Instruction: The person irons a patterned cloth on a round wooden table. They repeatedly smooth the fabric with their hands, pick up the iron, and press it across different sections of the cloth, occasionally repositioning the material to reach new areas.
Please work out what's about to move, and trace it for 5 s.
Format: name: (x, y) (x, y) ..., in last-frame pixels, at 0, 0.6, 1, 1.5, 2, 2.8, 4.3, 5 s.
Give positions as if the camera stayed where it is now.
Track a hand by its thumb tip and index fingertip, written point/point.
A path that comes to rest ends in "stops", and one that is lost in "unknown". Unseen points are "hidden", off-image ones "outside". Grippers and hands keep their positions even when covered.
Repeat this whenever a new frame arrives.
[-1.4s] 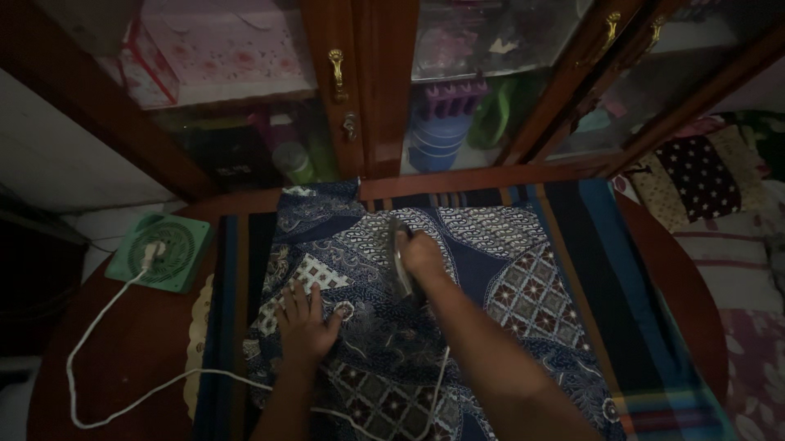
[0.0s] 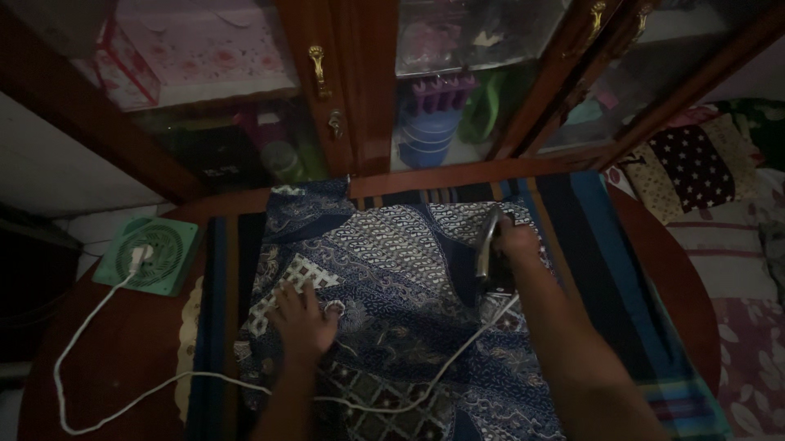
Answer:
metal clothes iron with white cord: (494, 251) (519, 262) (525, 285) (512, 309) (460, 327) (353, 375) (384, 391) (444, 374)
left hand: (332, 308)/(303, 283) (393, 316)/(366, 281) (392, 319)/(365, 282) (365, 336)/(330, 304) (317, 369)/(268, 345) (254, 434)/(234, 428) (259, 427)/(243, 428) (261, 432)/(256, 434)
right hand: (495, 239)/(502, 223) (527, 229)/(535, 244) (526, 249)/(525, 260) (511, 288)/(512, 289) (448, 319)/(458, 313) (341, 372)/(357, 362) (370, 377)/(379, 364) (435, 349)/(450, 344)

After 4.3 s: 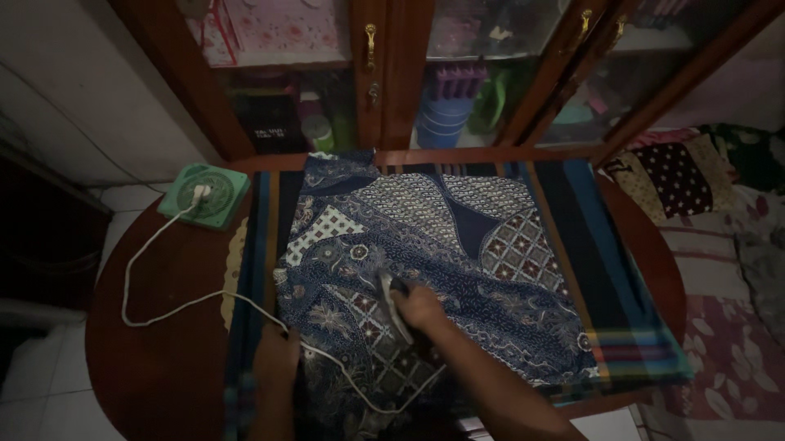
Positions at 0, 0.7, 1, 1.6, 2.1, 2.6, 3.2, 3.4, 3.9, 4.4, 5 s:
metal clothes iron with white cord: (402, 307) (452, 304) (480, 304) (508, 306) (535, 306) (555, 304) (577, 334) (581, 343) (552, 351) (523, 373) (474, 385)
left hand: (295, 329)/(280, 332) (299, 328)/(293, 334) (379, 340)/(361, 306) (417, 341)/(380, 306) (421, 339)/(379, 307) (403, 347)/(381, 317) (375, 394)/(375, 380) (365, 395)/(364, 388) (369, 404)/(355, 407) (344, 402)/(331, 395) (322, 405)/(308, 405)
right hand: (392, 292)/(398, 288) (446, 281)/(458, 282) (476, 280)/(489, 282) (506, 281)/(517, 286) (538, 283)/(547, 293) (556, 284)/(563, 287) (581, 307)/(592, 321) (587, 307)/(595, 322) (552, 325)/(549, 332) (518, 356)/(518, 357) (468, 380)/(470, 371)

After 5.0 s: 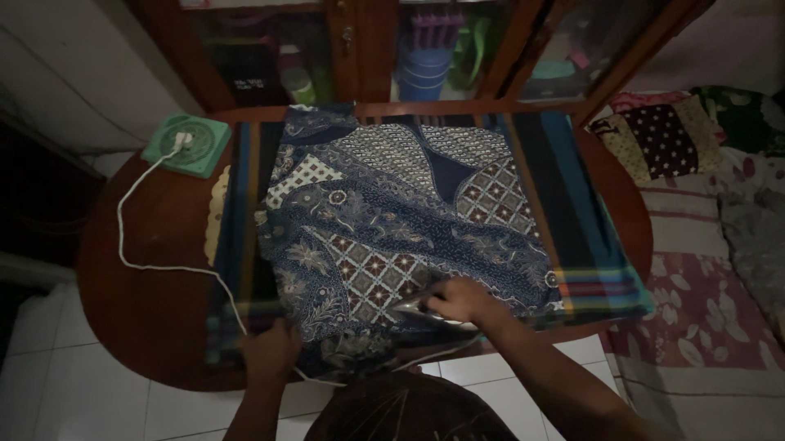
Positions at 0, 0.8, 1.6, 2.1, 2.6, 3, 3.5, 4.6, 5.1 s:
metal clothes iron with white cord: (434, 309) (366, 301) (310, 295) (304, 284) (345, 282) (388, 277) (453, 278) (528, 286) (508, 294)
left hand: (294, 330)/(282, 330) (291, 335)/(283, 336) (292, 338)/(279, 343) (292, 340)/(281, 343) (296, 332)/(281, 331) (331, 307)/(304, 276) (336, 309)/(304, 281) (334, 323)/(313, 294) (324, 350)/(314, 337)
right hand: (428, 302)/(432, 298) (354, 297)/(361, 290) (294, 287)/(316, 292) (286, 272)/(302, 271) (333, 263)/(344, 258) (381, 254)/(395, 260) (457, 253)/(466, 263) (546, 254)/(549, 274) (514, 267)/(514, 278)

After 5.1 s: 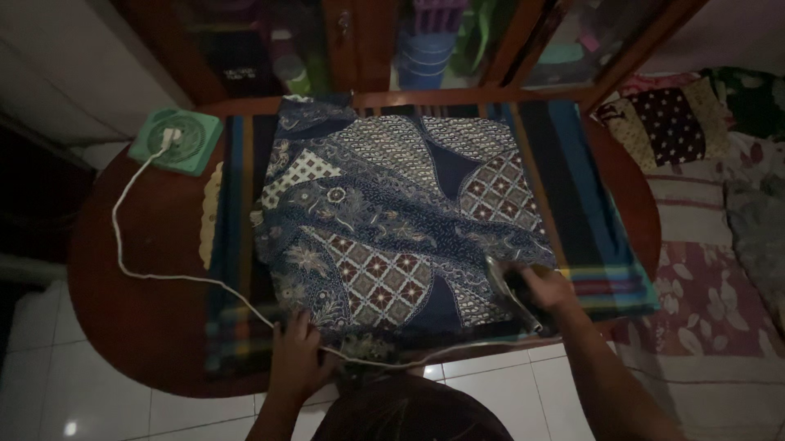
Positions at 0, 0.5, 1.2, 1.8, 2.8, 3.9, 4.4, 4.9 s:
metal clothes iron with white cord: (516, 293) (473, 303) (396, 311) (337, 305) (378, 272) (401, 261) stops
left hand: (328, 354)/(317, 340) (308, 369)/(305, 346) (289, 378)/(286, 365) (289, 377)/(285, 359) (332, 305)/(306, 275) (333, 308)/(305, 276) unknown
right hand: (523, 266)/(522, 276) (469, 287)/(470, 284) (387, 302)/(397, 297) (324, 301)/(340, 293) (366, 257)/(378, 250) (395, 238)/(406, 245) (400, 238)/(413, 244) (400, 237)/(415, 243)

